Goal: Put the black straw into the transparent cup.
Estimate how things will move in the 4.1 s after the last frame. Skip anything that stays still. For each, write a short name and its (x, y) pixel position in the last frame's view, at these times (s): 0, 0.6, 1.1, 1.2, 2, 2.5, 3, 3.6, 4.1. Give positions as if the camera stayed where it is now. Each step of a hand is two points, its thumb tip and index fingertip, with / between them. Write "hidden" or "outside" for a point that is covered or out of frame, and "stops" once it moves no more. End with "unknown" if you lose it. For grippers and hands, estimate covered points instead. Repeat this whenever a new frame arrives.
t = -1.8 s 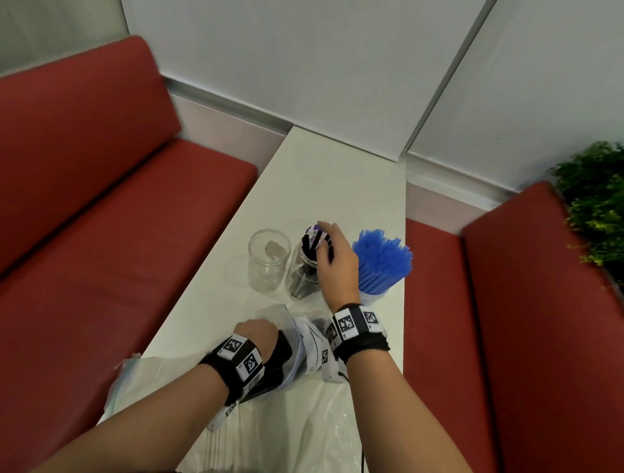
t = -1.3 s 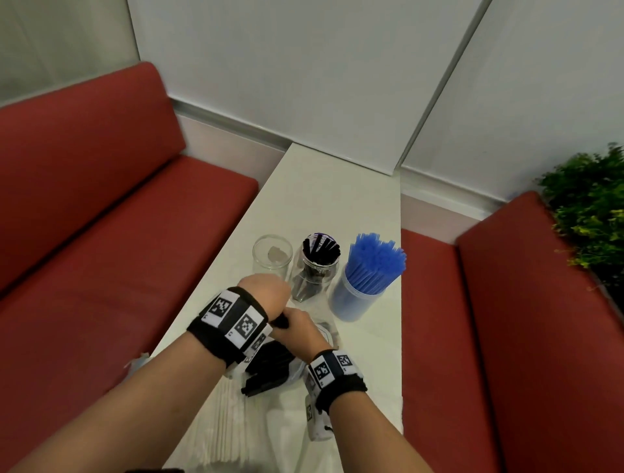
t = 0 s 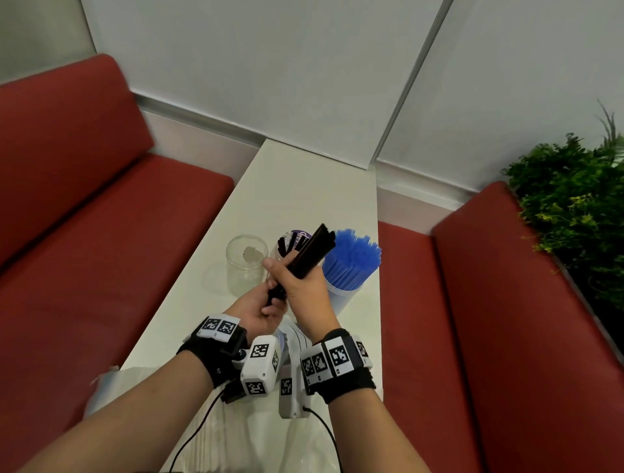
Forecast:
bunch of black straws: (302, 261) (318, 184) (295, 239) hidden hidden hidden hidden hidden hidden
bunch of black straws: hidden hidden hidden hidden (253, 333) (272, 285) (294, 247) (281, 277) (314, 215)
left hand: (286, 272)/(292, 268) (259, 292)/(258, 305) (252, 331)/(250, 324) (259, 342)/(250, 329) (236, 333)/(236, 325) (273, 225)/(281, 230) (273, 261)/(287, 264) (266, 301)/(269, 309) (257, 327)/(256, 321)
right hand: (266, 262)/(277, 271) (305, 149)/(313, 169) (293, 220)/(299, 219) (301, 208)/(302, 204) (253, 340)/(238, 310) (254, 264)/(257, 271) (264, 230)/(273, 243) (270, 233)/(278, 251) (305, 181)/(314, 197)

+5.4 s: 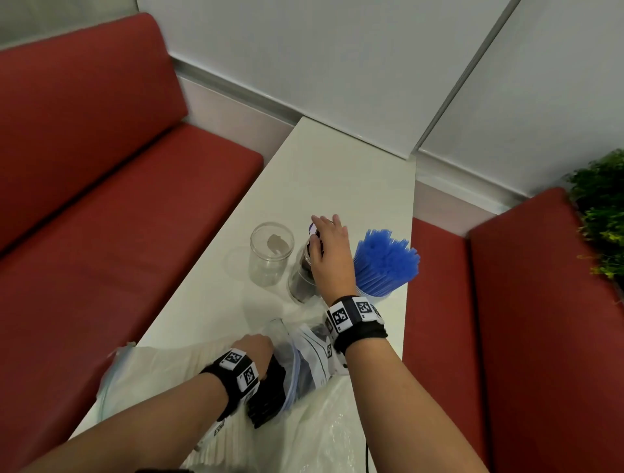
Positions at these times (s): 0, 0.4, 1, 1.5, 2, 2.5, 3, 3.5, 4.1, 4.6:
bunch of black straws: hidden hidden (281, 326) (324, 258) (321, 270) (322, 287) (362, 214) (369, 215) (349, 222) (338, 229)
left hand: (264, 366)/(260, 354) (265, 354)/(254, 352) (296, 281)/(276, 300) (299, 270)/(314, 285) (315, 295)/(317, 311) (287, 316)/(291, 331) (277, 330)/(278, 325) (274, 358)/(269, 334) (285, 377)/(273, 346) (269, 357)/(271, 349)
right hand: (316, 236)/(313, 219) (282, 330)/(264, 316) (259, 314)/(262, 312) (302, 239)/(310, 240) (300, 243)/(316, 252) (323, 241)/(330, 257) (363, 169)/(372, 185) (375, 170)/(385, 186) (338, 194)/(350, 205) (323, 213)/(334, 221)

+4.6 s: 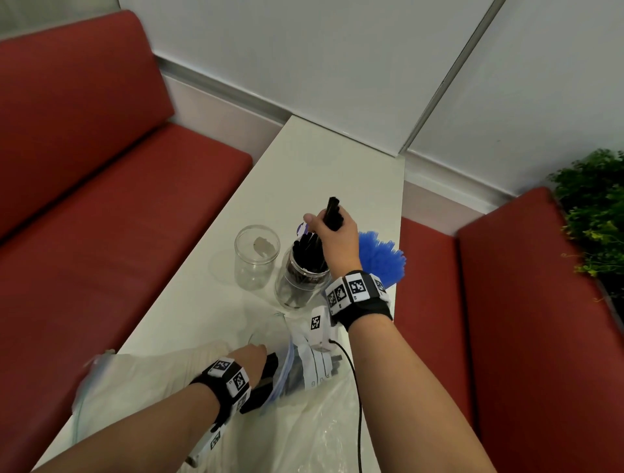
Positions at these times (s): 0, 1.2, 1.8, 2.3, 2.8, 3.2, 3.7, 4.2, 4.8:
bunch of black straws: hidden (262, 335) (354, 250) (311, 278) (306, 293) (343, 245) (345, 211) (338, 209) (334, 219)
left hand: (255, 363)/(257, 354) (236, 318)/(235, 312) (288, 257)/(311, 277) (309, 303)/(308, 320) (296, 318)/(297, 326) (267, 327)/(268, 335) (268, 362)/(267, 352) (266, 401)/(265, 362) (276, 408)/(267, 371)
right hand: (306, 216)/(318, 224) (259, 358)/(243, 315) (304, 222)/(315, 249) (284, 241)/(300, 249) (287, 263)/(298, 283) (333, 214)/(339, 225) (333, 181)/(340, 194) (322, 187)/(328, 200) (320, 197)/(326, 210)

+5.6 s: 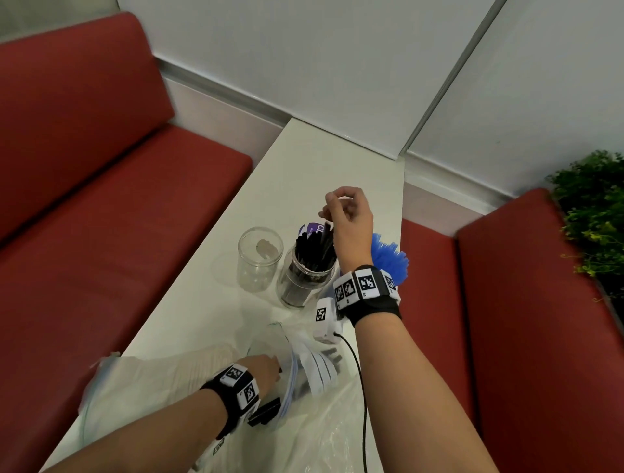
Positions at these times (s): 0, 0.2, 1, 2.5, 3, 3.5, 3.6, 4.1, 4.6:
bunch of black straws: hidden hidden (266, 341) (353, 238) (350, 217) (358, 233) stops
left hand: (273, 372)/(269, 368) (271, 373)/(265, 375) (255, 317)/(256, 315) (296, 276)/(304, 273) (299, 278)/(313, 269) (315, 271)/(313, 275) (317, 271)/(310, 278) (310, 265)/(291, 279) (303, 271)/(290, 282)
right hand: (330, 197)/(332, 197) (321, 230)/(314, 226) (247, 352)/(243, 339) (351, 192)/(355, 211) (351, 170)/(350, 189) (367, 194)/(365, 211) (369, 191)/(365, 207) (361, 194)/(358, 211) (375, 200)/(365, 212)

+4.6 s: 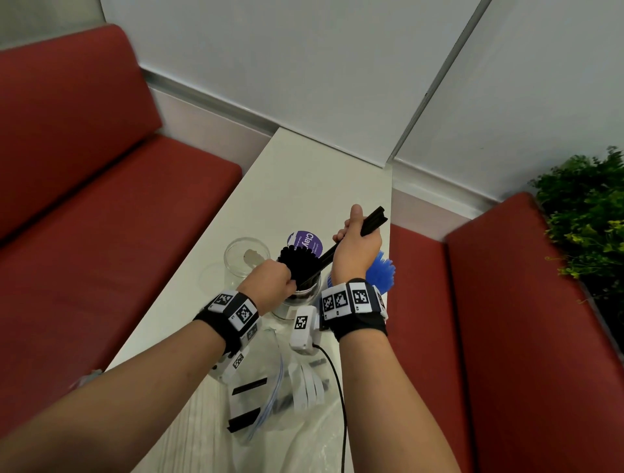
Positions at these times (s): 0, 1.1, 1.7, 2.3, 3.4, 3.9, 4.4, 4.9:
clear zip bag: (280, 386) (262, 392) (297, 367) (294, 372) (281, 374) stops
bunch of black straws: (267, 400) (267, 400) (279, 401) (280, 401) (294, 330) (331, 274) (337, 236) (321, 256)
left hand: (289, 281)/(276, 293) (239, 326)/(239, 336) (239, 417)/(234, 412) (241, 387)/(238, 396) (270, 335)/(278, 312) (311, 311)/(307, 310) (295, 291)/(297, 290) (289, 288)/(298, 278)
right hand: (358, 209)/(349, 221) (253, 334)/(244, 329) (249, 398)/(257, 385) (250, 392)/(253, 385) (305, 286)/(302, 286) (330, 239)/(333, 261) (333, 201)/(336, 219) (320, 232)/(323, 223)

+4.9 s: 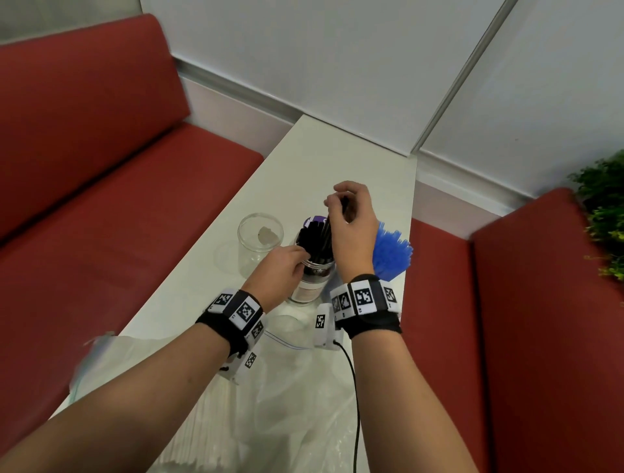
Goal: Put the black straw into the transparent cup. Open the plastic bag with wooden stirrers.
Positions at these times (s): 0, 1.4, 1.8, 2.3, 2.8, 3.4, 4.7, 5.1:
clear zip bag: (293, 341) (271, 269) (315, 241) (323, 245) (391, 228) (357, 240) (319, 300) (347, 286)
left hand: (299, 261)/(310, 253) (255, 182)/(247, 203) (281, 174)/(293, 171) (246, 102)/(274, 127) (314, 236)/(318, 225) (258, 127)/(256, 181) (292, 180)/(281, 154) (293, 235)/(311, 204)
right hand: (334, 201)/(336, 190) (328, 299)/(322, 292) (419, 235)/(420, 241) (488, 270)/(431, 252) (460, 264)/(422, 269) (480, 282)/(451, 321) (417, 290)/(413, 250) (390, 331)/(395, 281)

